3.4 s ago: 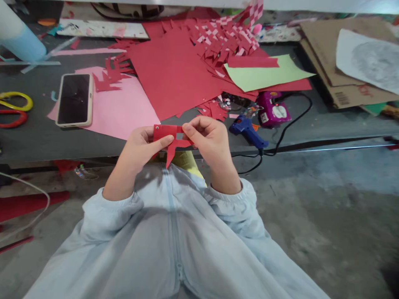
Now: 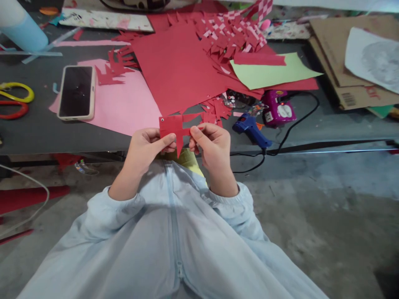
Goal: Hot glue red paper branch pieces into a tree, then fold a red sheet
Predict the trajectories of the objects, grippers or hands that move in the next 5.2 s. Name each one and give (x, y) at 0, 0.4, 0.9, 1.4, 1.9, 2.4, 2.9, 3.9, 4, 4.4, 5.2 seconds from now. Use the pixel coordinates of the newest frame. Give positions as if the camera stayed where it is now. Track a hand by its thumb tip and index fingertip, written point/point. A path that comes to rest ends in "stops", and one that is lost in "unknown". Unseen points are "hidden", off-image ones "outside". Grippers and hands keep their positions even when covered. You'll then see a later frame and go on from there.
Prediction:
red four-pronged paper branch piece: (175, 127) (186, 118) (190, 116) (191, 116) (193, 116) (195, 126) (184, 134) (159, 130) (154, 128) (131, 124) (102, 109)
left hand: (180, 134)/(173, 139) (184, 150)/(171, 154) (187, 151)/(178, 151) (184, 145)/(178, 149) (178, 140)/(175, 147) (167, 149)/(160, 143) (170, 136)/(170, 139) (154, 135)/(146, 143) (149, 131)/(141, 140) (125, 126)/(123, 136) (82, 118)/(102, 137)
right hand: (191, 126)/(193, 137) (202, 119)/(202, 133) (207, 117)/(206, 130) (208, 118)/(206, 130) (210, 118)/(207, 129) (209, 133)/(211, 129) (200, 141)/(202, 137) (192, 143)/(197, 134) (186, 147)/(190, 139) (166, 154)/(164, 152) (102, 111)/(104, 107)

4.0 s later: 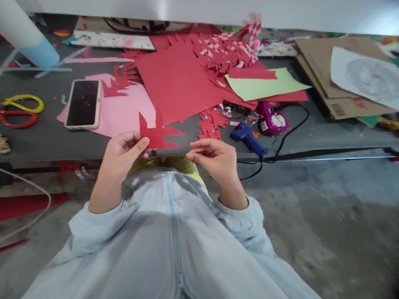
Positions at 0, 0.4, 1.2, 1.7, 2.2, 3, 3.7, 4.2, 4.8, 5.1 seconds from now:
red four-pronged paper branch piece: (156, 136) (135, 133) (102, 116) (121, 105) (129, 118) (165, 108) (168, 110) (169, 109) (199, 105) (201, 112)
red jagged paper tree: (115, 86) (115, 86) (115, 86) (115, 86) (115, 86) (117, 86) (115, 87) (113, 79) (161, 108) (152, 131)
left hand: (152, 140)/(144, 147) (129, 135)/(127, 144) (89, 127)/(107, 144) (94, 131)/(105, 147) (116, 121)/(120, 128) (105, 99)/(105, 94) (108, 99)/(108, 92) (94, 78)/(98, 80) (127, 103)/(132, 105) (137, 126)/(140, 129)
right hand: (187, 155)/(190, 147) (167, 161)/(166, 159) (108, 120)/(110, 116) (125, 110)/(123, 107) (136, 112)/(131, 113) (175, 111)/(169, 111) (174, 111)/(170, 111) (174, 110)/(171, 109) (205, 107)/(202, 107) (205, 117)/(207, 116)

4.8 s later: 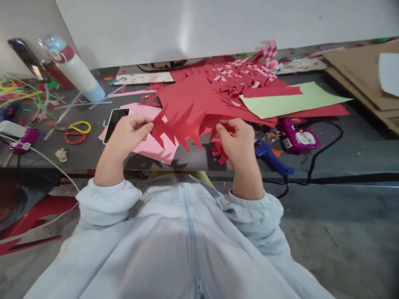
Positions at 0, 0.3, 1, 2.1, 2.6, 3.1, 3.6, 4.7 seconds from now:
red four-pronged paper branch piece: (212, 124) (214, 130) (189, 153) (198, 130) (195, 134) stops
red jagged paper tree: (176, 129) (170, 146) (159, 146) (159, 146) (158, 139) stops
left hand: (150, 126)/(154, 127) (157, 143)/(160, 144) (144, 140)/(147, 137) (141, 140)/(143, 139) (172, 140)/(174, 141) (185, 146)/(187, 147) (187, 152)/(189, 152) (200, 142)/(200, 145)
right hand: (218, 126)/(216, 126) (219, 135)/(221, 134) (193, 155)/(193, 144) (205, 135)/(210, 126) (209, 149)/(211, 158) (224, 155)/(227, 163) (231, 139)/(233, 141) (242, 132)/(235, 131)

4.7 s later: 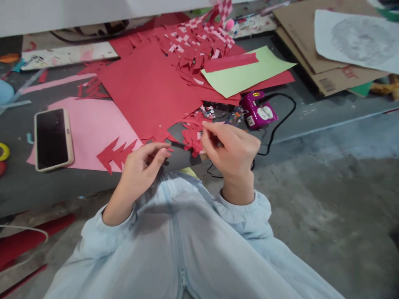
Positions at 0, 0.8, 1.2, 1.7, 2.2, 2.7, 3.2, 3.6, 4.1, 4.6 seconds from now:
small red paper strip: (203, 131) (167, 152) (159, 156) (163, 153) (160, 156) (161, 156) (181, 127) (160, 151) (162, 150) (175, 162)
left hand: (165, 151)/(168, 149) (161, 155)/(162, 153) (162, 159)/(159, 148) (157, 160)/(153, 144) (159, 158)/(159, 161) (161, 154)/(158, 158) (155, 149)/(155, 137) (145, 140)/(150, 134) (158, 154)/(156, 162) (166, 165)/(166, 172)
right hand: (207, 129)/(200, 127) (173, 149)/(167, 142) (163, 150)/(164, 157) (170, 145)/(166, 139) (162, 156)/(161, 158) (162, 154)/(163, 158) (183, 129)/(181, 128) (164, 144)/(171, 151) (180, 140)/(183, 148) (234, 141)/(240, 134)

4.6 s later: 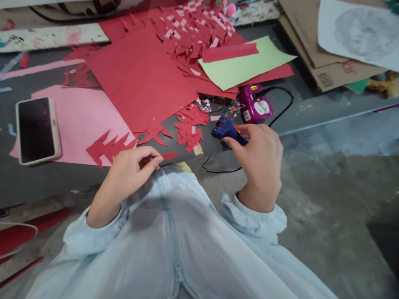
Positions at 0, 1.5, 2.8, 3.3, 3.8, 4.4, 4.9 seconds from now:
blue hot glue gun: (228, 131) (188, 141) (168, 168) (166, 176) (187, 157) (204, 146) (192, 148)
left hand: (159, 159)/(159, 166) (147, 155)/(151, 152) (165, 184)/(150, 197) (165, 193)/(152, 208) (159, 183)/(149, 192) (169, 161)/(161, 156) (148, 168)/(153, 173)
right hand: (229, 137)/(236, 130) (189, 160)/(193, 142) (180, 176)/(171, 160) (179, 181)/(168, 166) (184, 171)/(184, 158) (195, 165)/(192, 160) (188, 162)/(187, 163)

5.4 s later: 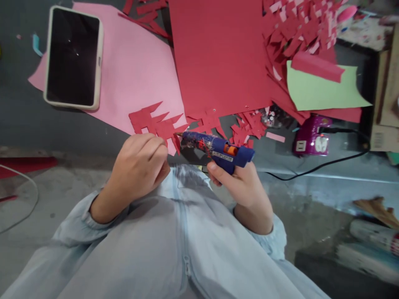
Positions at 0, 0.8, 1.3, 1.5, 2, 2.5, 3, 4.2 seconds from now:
small red paper strip: hidden (166, 165) (166, 164) (166, 164) (190, 164) (179, 144) (178, 137) (178, 135)
blue hot glue gun: (216, 150) (214, 148) (229, 144) (244, 136) (233, 130) (225, 121) (207, 117) (202, 117)
left hand: (162, 158)/(166, 159) (160, 158)/(167, 159) (160, 158)/(164, 159) (156, 158)/(164, 158) (176, 170)/(182, 171) (162, 153)/(172, 148) (168, 154)/(174, 140) (174, 155)/(177, 136)
right hand: (206, 164)/(210, 170) (203, 162)/(219, 177) (210, 158)/(215, 167) (210, 154)/(216, 153) (191, 157)/(205, 150) (189, 142)/(199, 140) (183, 135)/(193, 135) (183, 133)/(190, 134)

